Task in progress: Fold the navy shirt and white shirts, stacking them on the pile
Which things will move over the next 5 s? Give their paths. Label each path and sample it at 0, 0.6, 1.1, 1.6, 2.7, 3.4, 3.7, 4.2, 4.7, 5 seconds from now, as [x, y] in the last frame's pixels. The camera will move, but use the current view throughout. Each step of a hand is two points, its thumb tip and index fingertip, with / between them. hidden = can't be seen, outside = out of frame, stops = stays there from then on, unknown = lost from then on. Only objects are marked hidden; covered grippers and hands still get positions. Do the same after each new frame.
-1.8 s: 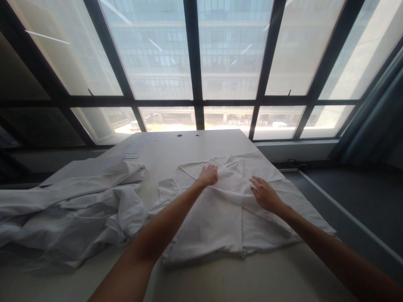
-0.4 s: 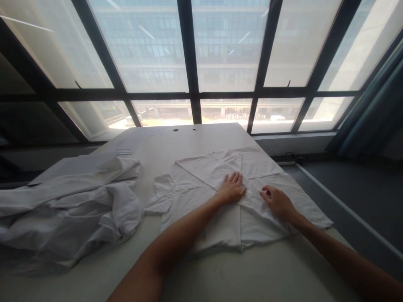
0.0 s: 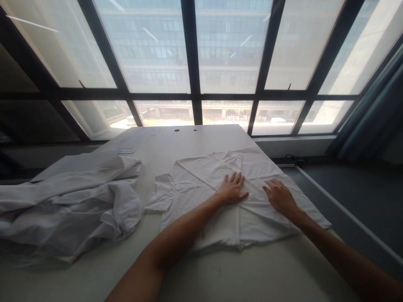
left hand: [248, 193]/[245, 177] [243, 186]/[242, 176] [216, 163]/[216, 157] [215, 162]/[215, 156] [179, 206]/[179, 193] [157, 200]/[153, 189] [165, 195]/[167, 176] [187, 186]/[189, 176] [188, 184]/[185, 175] [191, 190]/[191, 180]

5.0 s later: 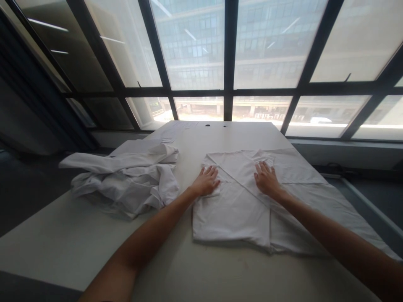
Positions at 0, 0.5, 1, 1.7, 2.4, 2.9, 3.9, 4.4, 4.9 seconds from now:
white long-sleeved shirt: [268, 195] [269, 192] [266, 192] [262, 192] [262, 192] [265, 194] [263, 182] [258, 180] [257, 180]
left hand: [219, 181]/[219, 172] [223, 192]/[225, 182] [221, 190]/[224, 178] [217, 185]/[218, 174] [194, 230]/[208, 217] [188, 220]/[202, 218] [202, 182]/[198, 189] [202, 180]/[198, 185] [200, 181]/[197, 185]
right hand: [254, 173]/[254, 165] [200, 176]/[198, 170] [207, 170]/[206, 161] [293, 212]/[287, 196] [329, 238]/[317, 215] [379, 271]/[355, 240] [333, 189]/[334, 194] [317, 178]/[320, 183] [319, 176]/[319, 172]

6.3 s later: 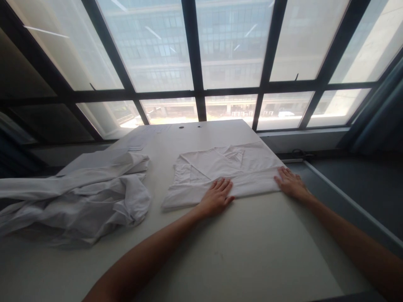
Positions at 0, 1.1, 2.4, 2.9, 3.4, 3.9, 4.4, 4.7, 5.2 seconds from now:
white long-sleeved shirt: [228, 174] [231, 175] [230, 175] [230, 175] [233, 183] [225, 186] [226, 191] [229, 187] [229, 191]
left hand: [235, 197]/[233, 183] [194, 194]/[195, 182] [205, 203]/[210, 194] [205, 203]/[210, 193] [202, 238]/[212, 213] [194, 166]/[192, 158] [191, 162]/[190, 160] [191, 157]/[190, 157] [185, 171]/[191, 169]
right hand: [276, 176]/[278, 169] [237, 181]/[238, 171] [256, 191]/[252, 178] [267, 183]/[261, 174] [276, 200]/[263, 188] [245, 165]/[242, 156] [242, 157]/[242, 151] [246, 150]/[247, 149] [259, 161]/[258, 164]

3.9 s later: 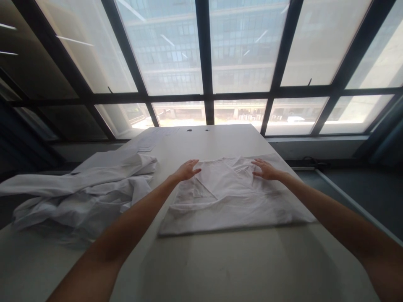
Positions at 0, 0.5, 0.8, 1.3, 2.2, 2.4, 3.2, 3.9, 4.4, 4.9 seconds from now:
white long-sleeved shirt: [232, 193] [232, 198] [235, 195] [236, 199] [240, 199] [239, 199] [240, 197] [233, 198] [244, 197] [242, 198]
left hand: [201, 170]/[199, 162] [198, 165]/[197, 164] [198, 160]/[197, 160] [192, 175]/[197, 173] [189, 187]/[194, 184] [190, 187]/[195, 186] [236, 178]/[238, 169] [238, 179]/[238, 170] [211, 180]/[212, 172] unknown
right hand: [253, 172]/[251, 163] [250, 163]/[250, 157] [255, 156]/[256, 156] [269, 169]/[268, 172] [288, 181]/[274, 176] [290, 183]/[275, 176] [234, 169]/[233, 164] [275, 162]/[279, 158] [237, 173]/[239, 168] unknown

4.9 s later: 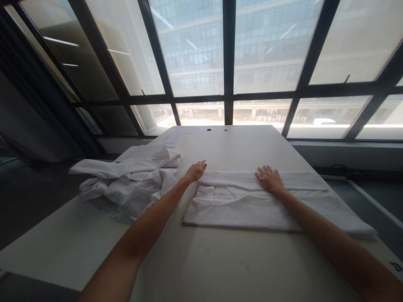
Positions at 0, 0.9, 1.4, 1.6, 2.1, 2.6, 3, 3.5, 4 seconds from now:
white long-sleeved shirt: [262, 198] [259, 198] [256, 199] stops

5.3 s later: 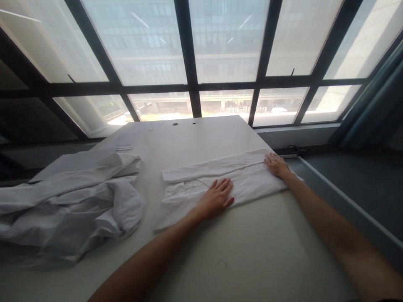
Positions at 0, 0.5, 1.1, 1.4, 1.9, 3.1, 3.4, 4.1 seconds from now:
white long-sleeved shirt: [225, 185] [226, 183] [230, 182] [230, 181] [228, 185] [217, 182] stops
left hand: [234, 199]/[234, 185] [241, 218]/[244, 198] [183, 178]/[182, 172] [172, 175]/[171, 170] [177, 190]/[186, 180] [204, 177]/[206, 170] [211, 186]/[206, 177] [209, 213]/[214, 193]
right hand: [265, 159]/[266, 155] [275, 157]/[276, 154] [255, 166]/[256, 161] [255, 166]/[256, 161] [254, 164]/[252, 159] [240, 174]/[235, 166] [236, 164]/[229, 157] [221, 186]/[221, 172]

